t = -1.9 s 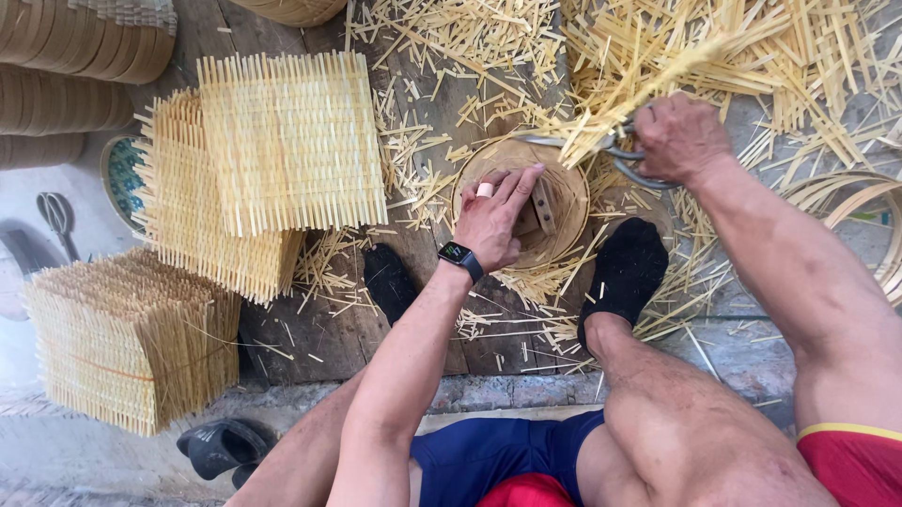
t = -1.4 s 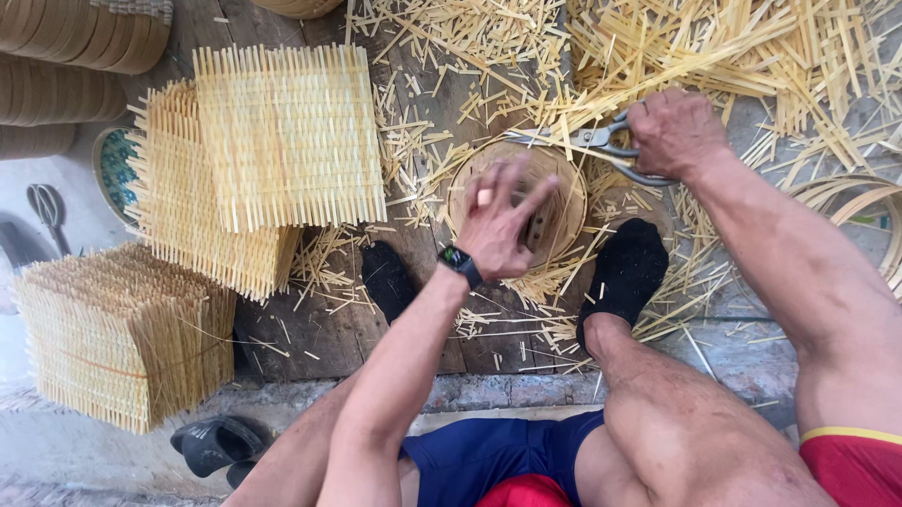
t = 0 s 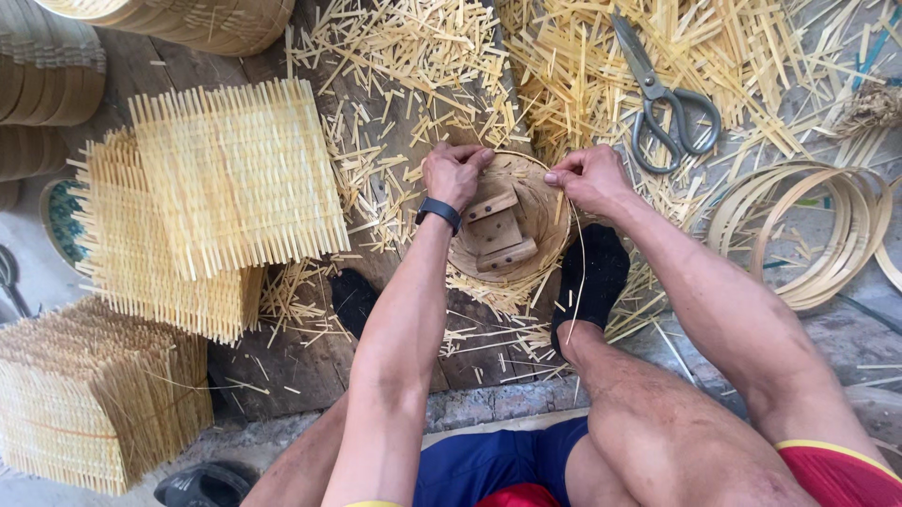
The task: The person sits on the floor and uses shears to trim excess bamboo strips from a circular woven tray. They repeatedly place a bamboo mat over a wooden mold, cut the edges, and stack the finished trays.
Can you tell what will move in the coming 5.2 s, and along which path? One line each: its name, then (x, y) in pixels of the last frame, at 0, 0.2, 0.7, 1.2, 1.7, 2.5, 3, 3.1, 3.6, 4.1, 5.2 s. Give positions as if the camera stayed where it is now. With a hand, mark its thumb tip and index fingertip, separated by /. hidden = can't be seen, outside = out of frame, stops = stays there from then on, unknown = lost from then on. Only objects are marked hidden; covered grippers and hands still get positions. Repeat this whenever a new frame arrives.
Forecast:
round wooden mold with handle: (505, 221) (507, 218) (505, 215) (509, 209) (502, 179) (512, 179) (552, 187) (526, 191) (529, 205) hidden (466, 191)
round woven bamboo tray: (505, 221) (507, 218) (505, 217) (510, 214) (501, 182) (490, 167) (389, 191) (387, 197) (422, 200) (456, 202) outside
left hand: (492, 153)/(481, 147) (492, 149)/(482, 143) (442, 214)/(435, 211) (439, 209)/(437, 206) (475, 235)/(481, 235) (467, 206)/(459, 172) (291, 180)/(316, 221) (281, 185)/(324, 187) (326, 169)/(344, 176) (392, 160)/(369, 143) outside
right hand: (549, 177)/(553, 174) (552, 172)/(558, 168) (699, 110)/(689, 123) (578, 198)/(573, 188) (551, 210)/(551, 217) (502, 226)/(552, 164) (586, 229)/(568, 189) (548, 226)/(531, 199) (571, 221)/(580, 187) (574, 210)/(571, 197) (561, 223)/(557, 216)

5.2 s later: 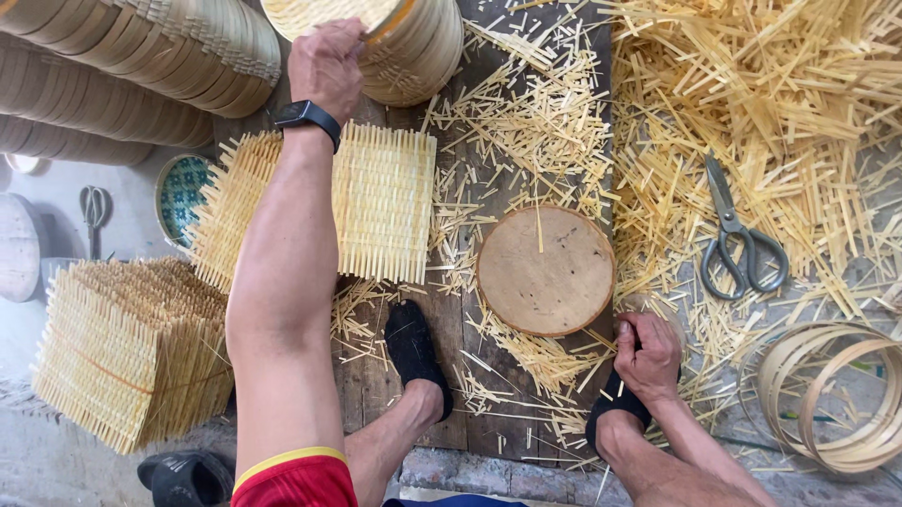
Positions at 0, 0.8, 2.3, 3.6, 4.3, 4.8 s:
round woven bamboo tray: (335, 8) (364, 4) stops
woven bamboo mat: (369, 201) (369, 201) (543, 262) (556, 259) (560, 266) (560, 266)
thin bamboo hoop: hidden hidden hidden (871, 428) outside outside
left hand: (354, 42)/(366, 23) (383, 95)/(358, 35) (467, 305)/(460, 293) (542, 338)/(533, 339) (552, 335)/(552, 338) (611, 400)/(605, 390)
right hand: (624, 325)/(622, 318) (623, 322)/(622, 315) (673, 287)/(635, 283) (621, 295)/(630, 283) (854, 352)/(893, 362) (810, 389)/(816, 402)

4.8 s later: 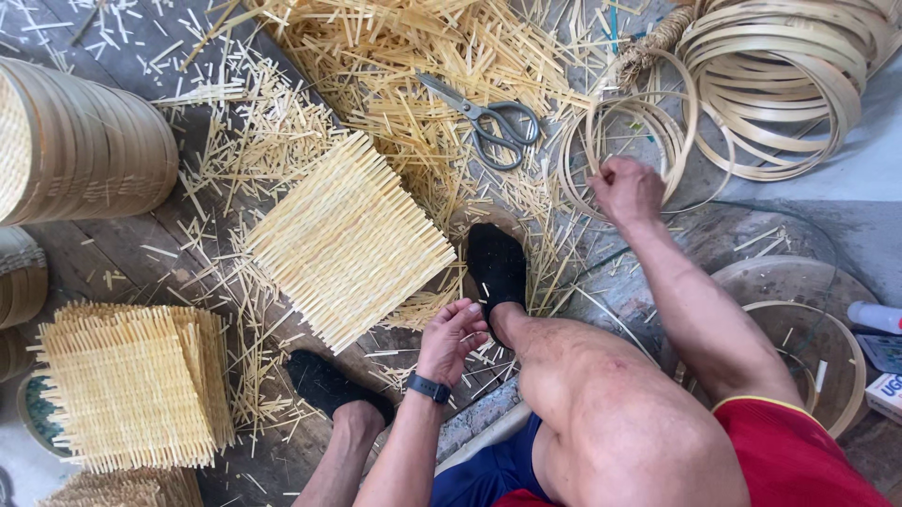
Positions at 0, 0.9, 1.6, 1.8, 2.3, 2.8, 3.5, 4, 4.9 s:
woven bamboo mat: (351, 241) (351, 241) (351, 241) (351, 241) (351, 241) (351, 241) (351, 241) (351, 241) (361, 257)
thin bamboo hoop: (641, 130) (274, 487) (282, 462) (268, 435) (271, 338) (326, 296) (337, 301) (340, 292) (323, 296)
left hand: (472, 309)/(468, 304) (215, 328)/(253, 358) (229, 322)/(254, 354) (221, 330)/(251, 354) (250, 316)/(249, 303) (313, 302)/(298, 295) (319, 302)/(310, 300) (324, 299)/(315, 298) (312, 222)/(308, 212)
right hand: (590, 179)/(602, 184) (392, 198)/(411, 244) (368, 209)/(415, 238) (359, 200)/(386, 243) (374, 224)/(371, 209) (392, 218)/(389, 206) (404, 219)/(403, 206) (410, 218)/(409, 205) (380, 305)/(337, 292)

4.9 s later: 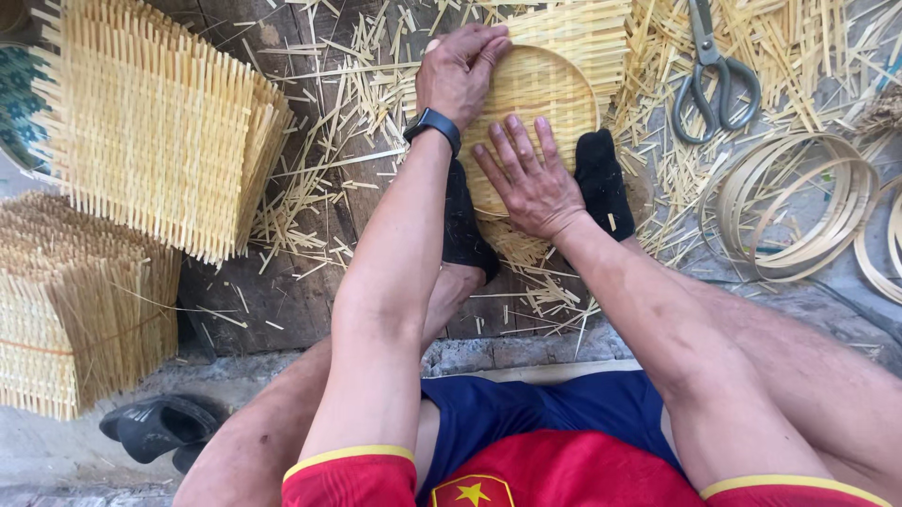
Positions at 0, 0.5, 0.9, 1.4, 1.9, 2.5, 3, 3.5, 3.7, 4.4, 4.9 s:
large metal shears: (708, 55) (708, 55) (708, 55) (708, 55) (708, 55) (708, 55) (668, 81) (647, 106) (648, 145) (600, 143) (596, 131)
round wooden mold with handle: hidden hidden hidden hidden hidden hidden (488, 158) (486, 137) (500, 131) (501, 145) (516, 151)
woven bamboo mat: (524, 120) (523, 112) (513, 135) (501, 139) (507, 132) (503, 139) (484, 155) (480, 144) (494, 138) (493, 150) (509, 157)
thin bamboo hoop: (524, 130) (525, 119) (514, 130) (504, 136) (510, 129) (509, 142) (488, 159) (486, 139) (500, 133) (501, 147) (516, 152)
left hand: (506, 45)/(503, 32) (503, 33)/(500, 26) (502, 31)/(497, 43) (494, 37)/(485, 64) (476, 41)/(463, 88) (499, 76)/(474, 77) (451, 212)/(470, 194) (521, 168)/(474, 86) (527, 175)/(504, 91) (538, 192)/(480, 93) (528, 186)/(515, 101)
right hand: (502, 183)/(478, 140) (483, 190)/(477, 139) (532, 46)/(534, 22) (550, 32)/(559, 82) (553, 41)/(561, 92) (660, 32)/(661, 52) (677, 163)/(697, 144) (651, 163)/(660, 158) (632, 181)/(650, 185) (597, 172)/(635, 172) (619, 142)/(642, 130)

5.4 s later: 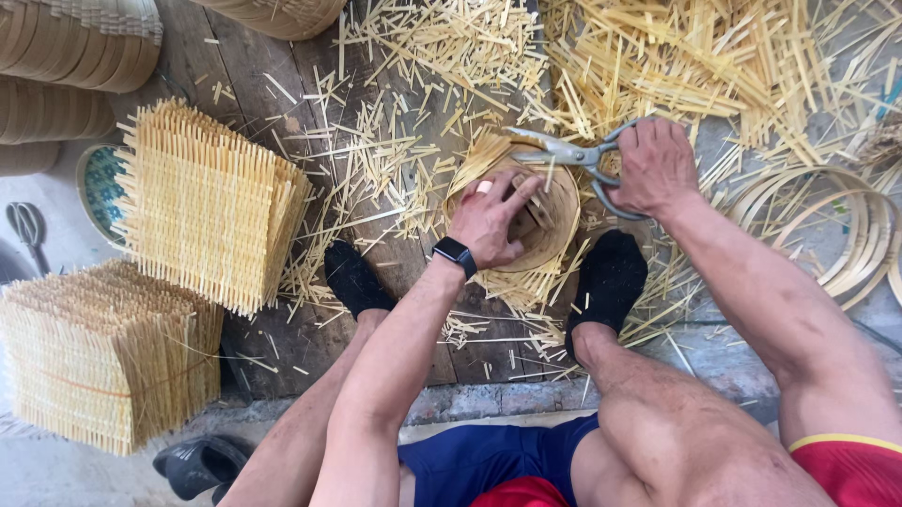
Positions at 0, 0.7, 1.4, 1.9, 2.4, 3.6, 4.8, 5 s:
large metal shears: (582, 156) (604, 151) (591, 155) (568, 155) (571, 155) (580, 156) (685, 103) (677, 103)
left hand: (515, 244)/(542, 172) (538, 239)/(526, 191) (527, 252)/(536, 191) (537, 232)/(488, 167) (524, 252)/(523, 178) (528, 248)/(537, 188) (509, 165)/(496, 151) (524, 164)/(514, 160)
right hand: (621, 170)/(647, 153) (628, 159)/(655, 152) (617, 153)/(636, 143) (597, 183)/(625, 153) (602, 169)/(637, 162) (613, 168)/(641, 148) (646, 170)/(675, 141) (571, 206)/(579, 199)

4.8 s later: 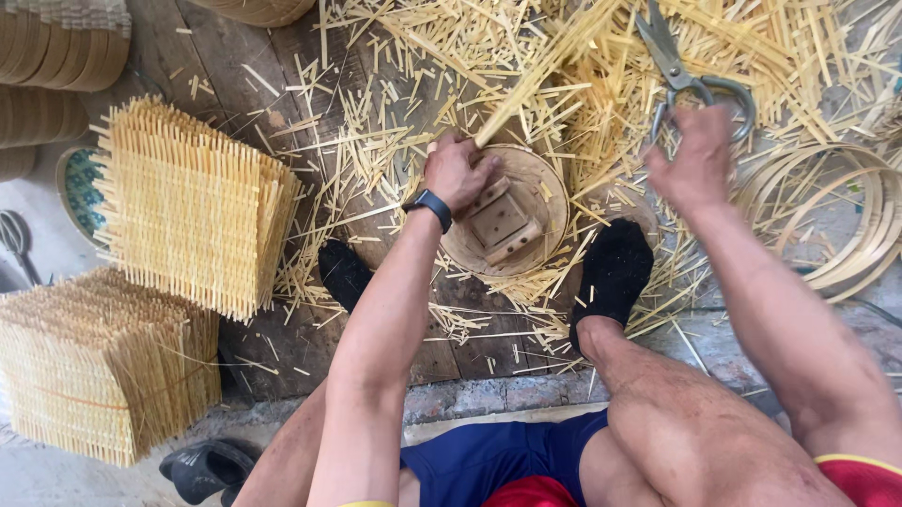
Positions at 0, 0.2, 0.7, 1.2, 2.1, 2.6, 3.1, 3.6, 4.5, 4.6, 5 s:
round wooden mold with handle: (503, 213) (510, 218) (507, 220) (507, 217) (508, 196) (523, 178) (578, 169) (658, 123) stops
woven bamboo mat: (503, 213) (510, 218) (507, 220) (507, 218) (508, 196) (504, 164) (453, 182) (440, 181) outside outside outside
thin bamboo hoop: (503, 213) (510, 218) (507, 220) (507, 218) (508, 196) (507, 167) (453, 182) (440, 181) outside outside outside
left hand: (496, 157)/(483, 142) (512, 155)/(502, 150) (485, 143)/(478, 139) (449, 201)/(441, 198) (479, 241)/(482, 246) (476, 204)/(472, 179) (372, 163)/(384, 201) (517, 172)/(470, 145) outside outside outside
right hand: (641, 154)/(671, 121) (564, 196)/(572, 188) (565, 191)/(585, 176) (565, 215)/(575, 199) (558, 220)/(558, 222) (521, 210)/(569, 159) (605, 190)/(614, 136) (647, 140)/(709, 78) (643, 135)/(704, 70) stops

